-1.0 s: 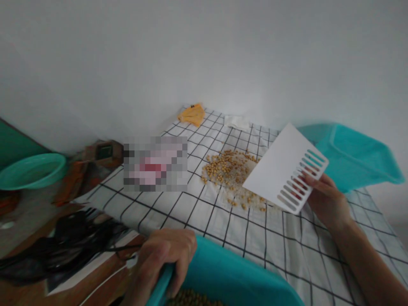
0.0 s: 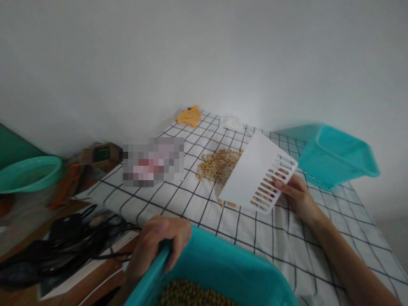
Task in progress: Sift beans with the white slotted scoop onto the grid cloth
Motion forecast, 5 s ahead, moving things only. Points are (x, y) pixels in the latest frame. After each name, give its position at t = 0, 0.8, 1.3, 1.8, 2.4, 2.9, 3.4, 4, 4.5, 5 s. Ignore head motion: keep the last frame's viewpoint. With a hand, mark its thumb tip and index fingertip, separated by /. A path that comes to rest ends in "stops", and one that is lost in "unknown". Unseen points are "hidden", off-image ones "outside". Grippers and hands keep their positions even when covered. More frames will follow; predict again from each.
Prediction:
teal plastic bin with beans: (210, 276) (211, 271) (210, 272) (223, 278) (238, 285) stops

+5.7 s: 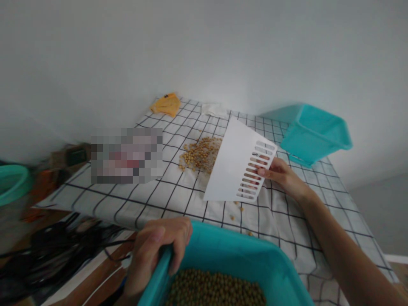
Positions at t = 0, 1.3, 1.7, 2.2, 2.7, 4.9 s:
white slotted scoop: (239, 162) (239, 160) (238, 164) (239, 175) (250, 174) (252, 191)
right hand: (256, 171)/(248, 170) (255, 170)/(248, 170) (255, 173)/(248, 174) (260, 188)/(253, 184) (268, 178)/(262, 175) (271, 173)/(273, 173)

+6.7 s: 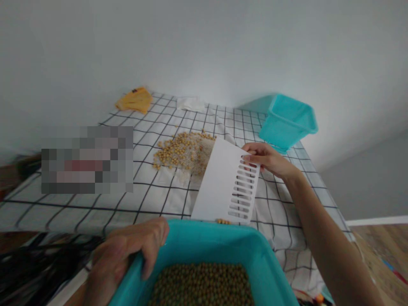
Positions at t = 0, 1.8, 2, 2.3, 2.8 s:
white slotted scoop: (227, 184) (230, 181) (237, 177) (231, 186) (236, 180)
right hand: (242, 160)/(242, 161) (246, 157)/(246, 161) (253, 153)/(253, 157) (244, 162)/(246, 164) (254, 151)/(256, 156)

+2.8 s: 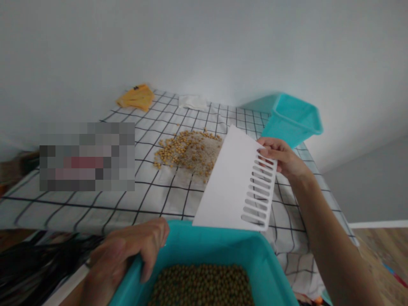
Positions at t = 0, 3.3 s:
white slotted scoop: (238, 181) (227, 158)
teal plastic bin with beans: (204, 267) (181, 247)
left hand: (122, 242)/(139, 284) (93, 215)/(105, 278)
right hand: (258, 152)/(259, 156) (241, 151)/(243, 159)

